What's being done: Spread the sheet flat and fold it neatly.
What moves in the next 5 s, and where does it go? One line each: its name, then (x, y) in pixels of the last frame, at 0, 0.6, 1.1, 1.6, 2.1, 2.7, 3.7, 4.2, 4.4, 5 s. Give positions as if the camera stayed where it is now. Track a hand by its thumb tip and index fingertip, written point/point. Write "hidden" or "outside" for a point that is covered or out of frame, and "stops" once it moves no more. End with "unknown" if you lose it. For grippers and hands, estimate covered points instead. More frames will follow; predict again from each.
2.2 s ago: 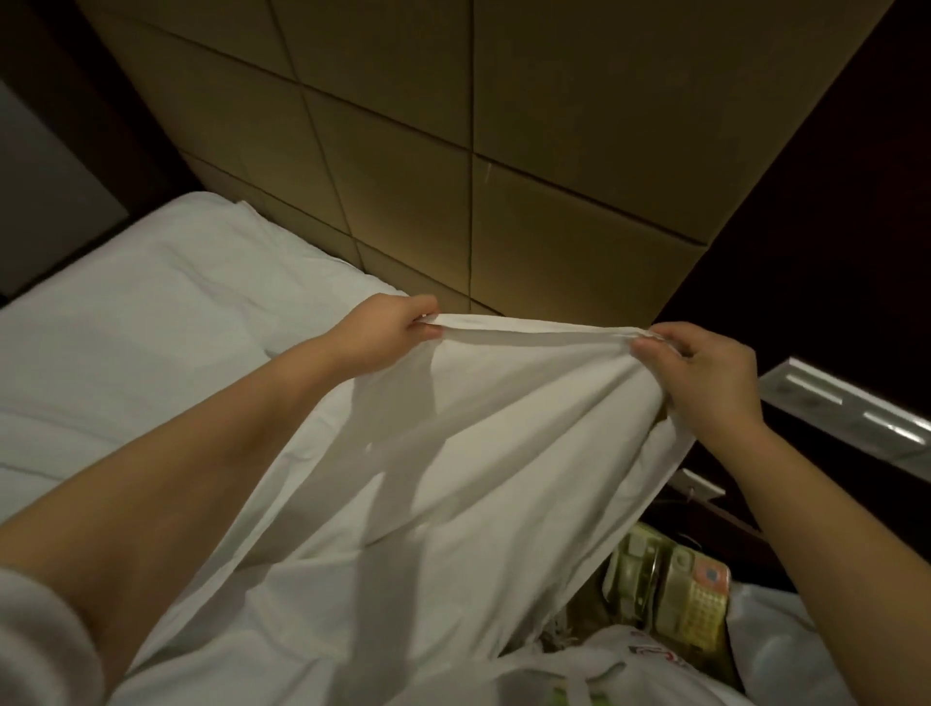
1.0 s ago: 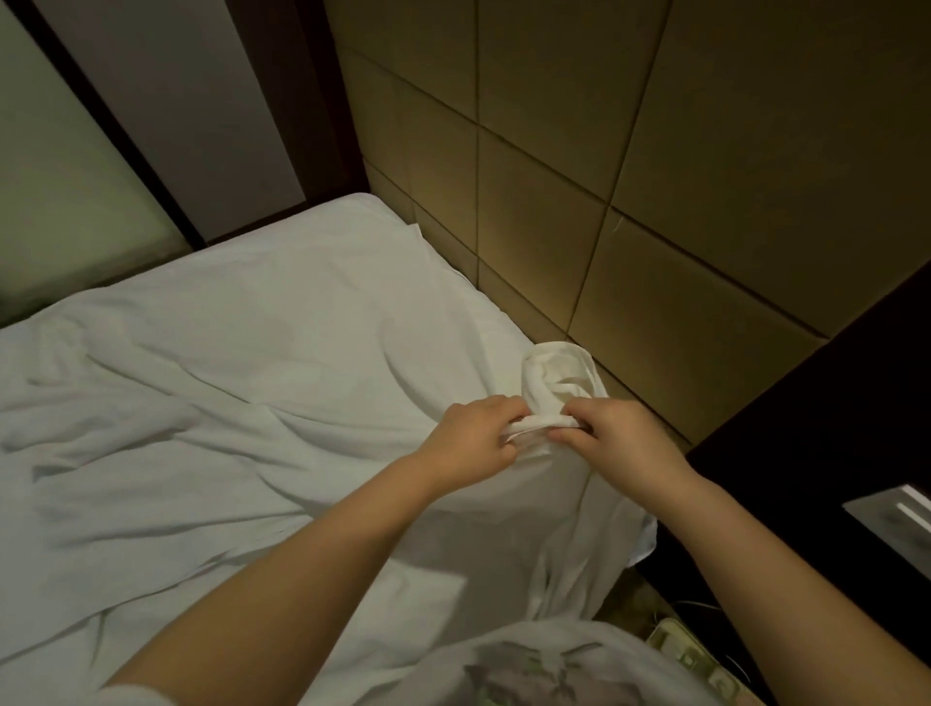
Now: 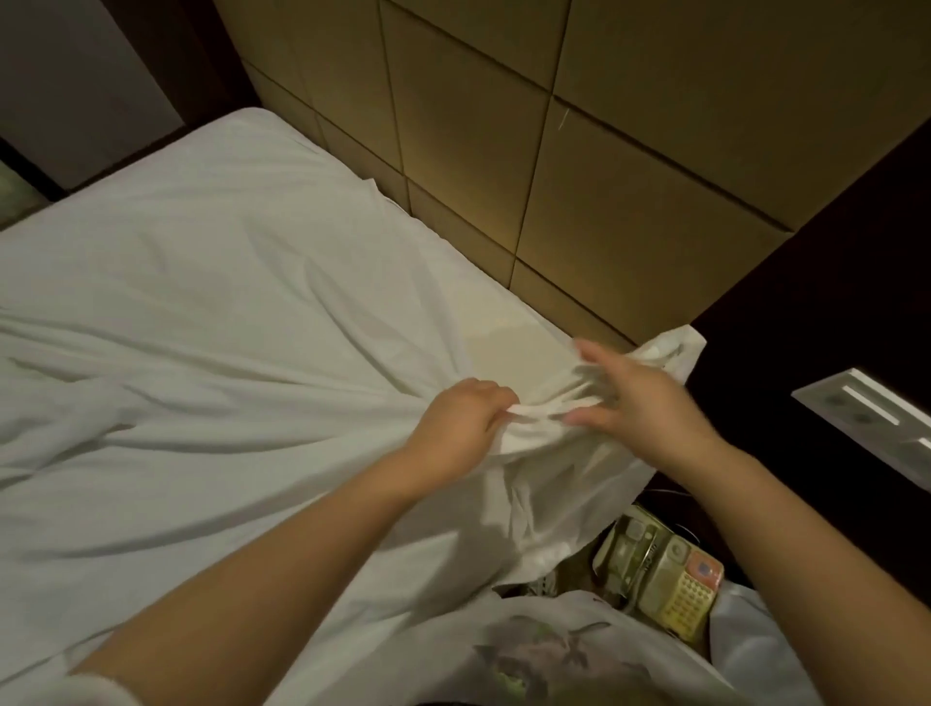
loose white bed sheet: (364, 429) (354, 420) (384, 396) (338, 410) (304, 440) (285, 474) (347, 539) (318, 508) (301, 487) (372, 366)
left hand: (504, 408)/(507, 414) (484, 438)/(497, 389) (380, 412)/(396, 400) (411, 434)/(421, 416) (371, 467)/(384, 455) (400, 476)/(408, 465) (254, 606)/(264, 597) (84, 491)/(101, 489) (74, 361)/(94, 360) (343, 266)/(342, 277)
right hand: (555, 415)/(568, 334) (529, 405)/(531, 398) (581, 395)/(576, 378) (492, 443)/(494, 387) (493, 413)/(478, 414) (432, 493)/(411, 411) (518, 417)/(511, 421) (476, 491)/(473, 479) (485, 435)/(480, 409) (442, 291)/(435, 291)

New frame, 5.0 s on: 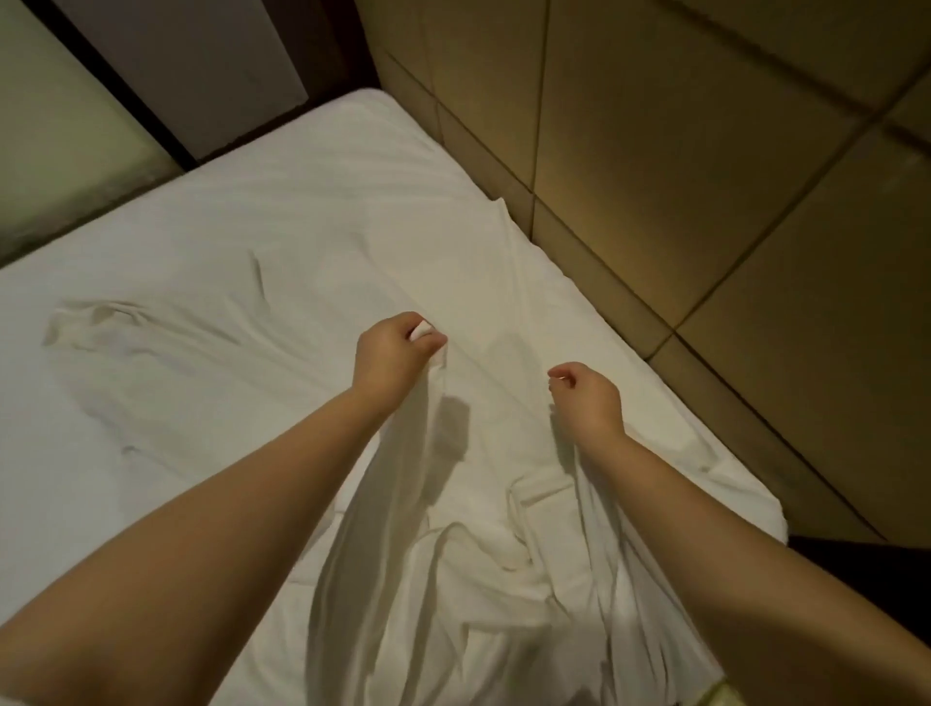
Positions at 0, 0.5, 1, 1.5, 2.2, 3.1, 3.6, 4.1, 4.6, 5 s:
loose white bed sheet: (451, 473) (469, 444) (497, 466) (498, 373) (497, 354) (332, 560) outside outside outside hidden
left hand: (435, 334)/(431, 347) (472, 367)/(458, 384) (507, 379)/(504, 391) (507, 274)/(501, 261) (523, 256)/(502, 271) (370, 242)/(349, 256) unknown
right hand: (562, 376)/(551, 369) (518, 372)/(524, 386) (555, 401)/(566, 395) (552, 292)/(554, 289) (535, 287)/(537, 283) (478, 214)/(470, 250) unknown

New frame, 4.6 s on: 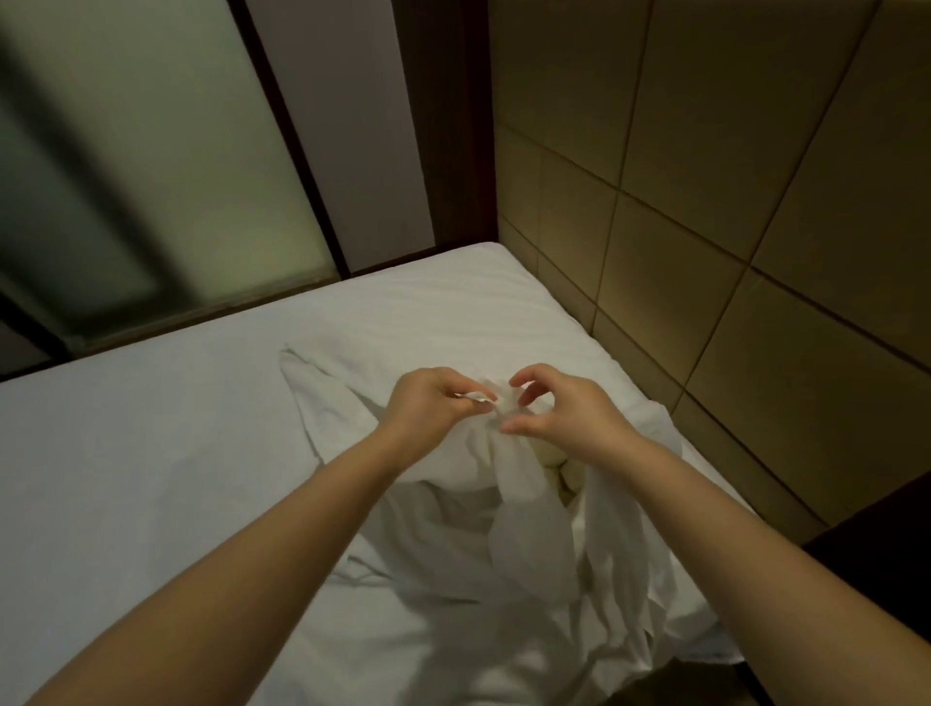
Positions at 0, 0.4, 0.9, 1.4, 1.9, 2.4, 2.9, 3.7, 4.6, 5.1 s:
loose white bed sheet: (487, 524) (514, 583) (504, 670) outside (478, 630) (461, 652) outside (477, 661) (417, 700) outside
left hand: (488, 400)/(494, 391) (533, 426)/(539, 415) (525, 496)/(529, 491) (522, 548)/(523, 545) (429, 476)/(415, 499) (323, 485)/(305, 509) (429, 587)/(425, 589) (304, 366)/(308, 381) outside unknown
right hand: (492, 422)/(506, 381) (489, 459)/(485, 424) (504, 514)/(517, 508) (521, 551)/(547, 597) (611, 561)/(656, 505) (582, 512)/(608, 525) (428, 565)/(471, 605) (667, 471)/(694, 492) outside unknown

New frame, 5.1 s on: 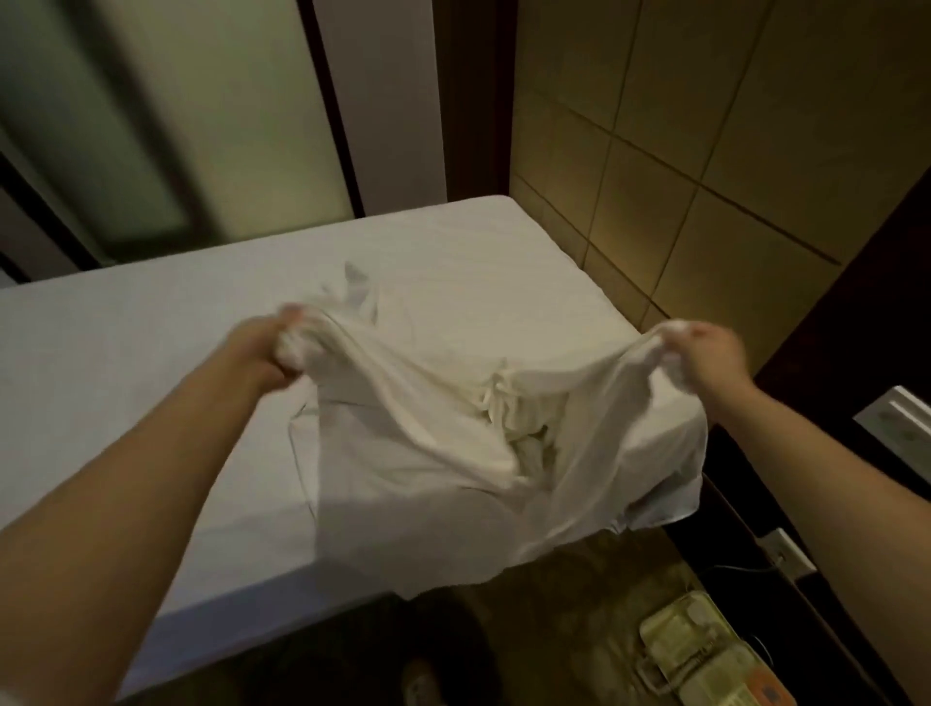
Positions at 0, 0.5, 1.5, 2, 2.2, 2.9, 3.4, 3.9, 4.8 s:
loose white bed sheet: (450, 422) (452, 437) (405, 386) (362, 310) (315, 279) (254, 292) (252, 296) (196, 278) (265, 290)

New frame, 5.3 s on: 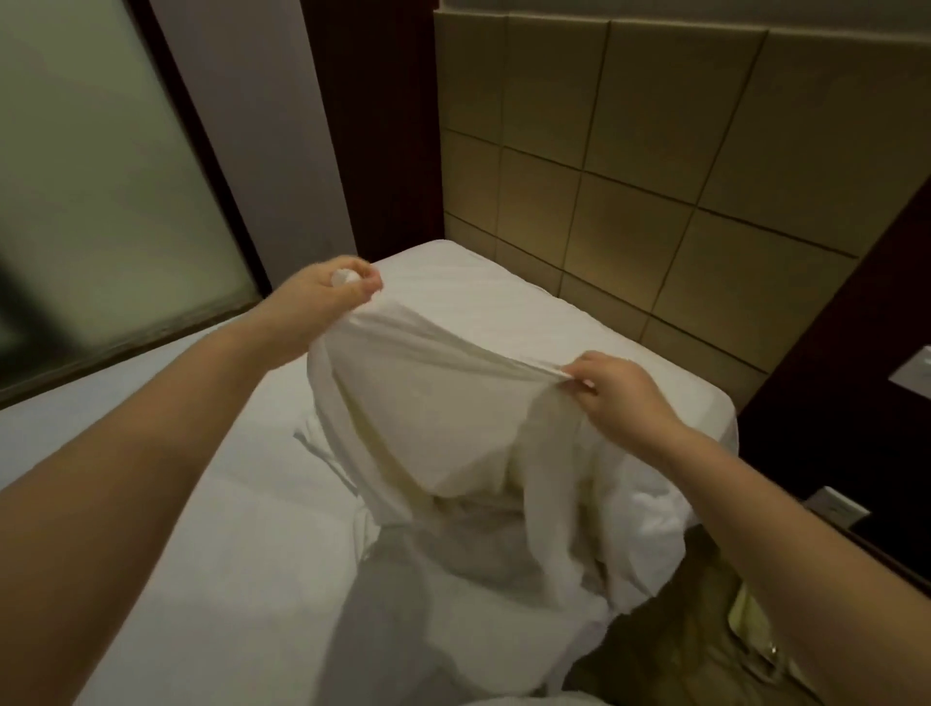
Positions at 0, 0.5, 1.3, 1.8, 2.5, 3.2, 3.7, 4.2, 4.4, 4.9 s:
loose white bed sheet: (495, 480) (511, 520) (524, 511) (543, 519) (676, 507) (691, 506) (664, 482) (604, 505) (605, 491) (584, 426)
left hand: (397, 283)/(397, 296) (473, 343)/(458, 319) (452, 373)/(468, 377) (548, 420)/(532, 426) (703, 475)/(713, 490) (761, 424)/(764, 434) (576, 398)/(566, 377) (452, 422)/(439, 397) (460, 315)/(452, 318) (429, 180)/(418, 194)
right hand: (566, 383)/(553, 383) (561, 421)/(540, 421) (667, 477)/(688, 489) (694, 429)/(717, 470) outside (761, 455)/(769, 390) (877, 342)/(867, 349) (816, 362)/(795, 360) (860, 309)/(834, 304) (917, 216)/(886, 214)

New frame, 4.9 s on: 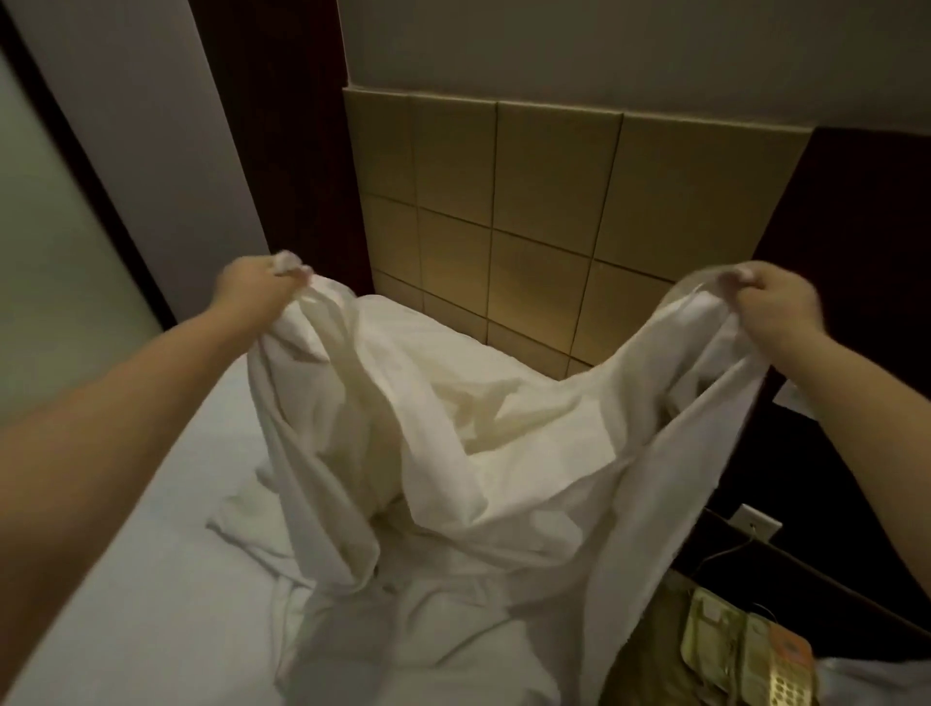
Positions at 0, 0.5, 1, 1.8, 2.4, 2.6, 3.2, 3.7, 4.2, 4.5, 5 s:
loose white bed sheet: (480, 495) (483, 584) (512, 587) (553, 558) (519, 568) (503, 562) (427, 587) (357, 584) (370, 559) (366, 572) (334, 634)
left hand: (306, 264)/(299, 276) (517, 429)/(509, 425) (580, 448)/(560, 467) (553, 454)/(561, 462) (579, 452)/(576, 459) (521, 449)/(521, 420) (443, 464)/(436, 456) (381, 442)/(375, 438) (326, 412)/(328, 419) (280, 448)/(306, 446) (328, 481)/(335, 484)
right hand: (734, 279)/(713, 276) (580, 406)/(565, 413) (617, 444)/(602, 420) (729, 377)/(702, 398) (568, 457)/(582, 449) (594, 421)/(599, 417) (402, 483)/(405, 471) (347, 477)/(354, 484) (426, 446)/(421, 458) (411, 500)/(410, 476) (292, 544)/(319, 511)

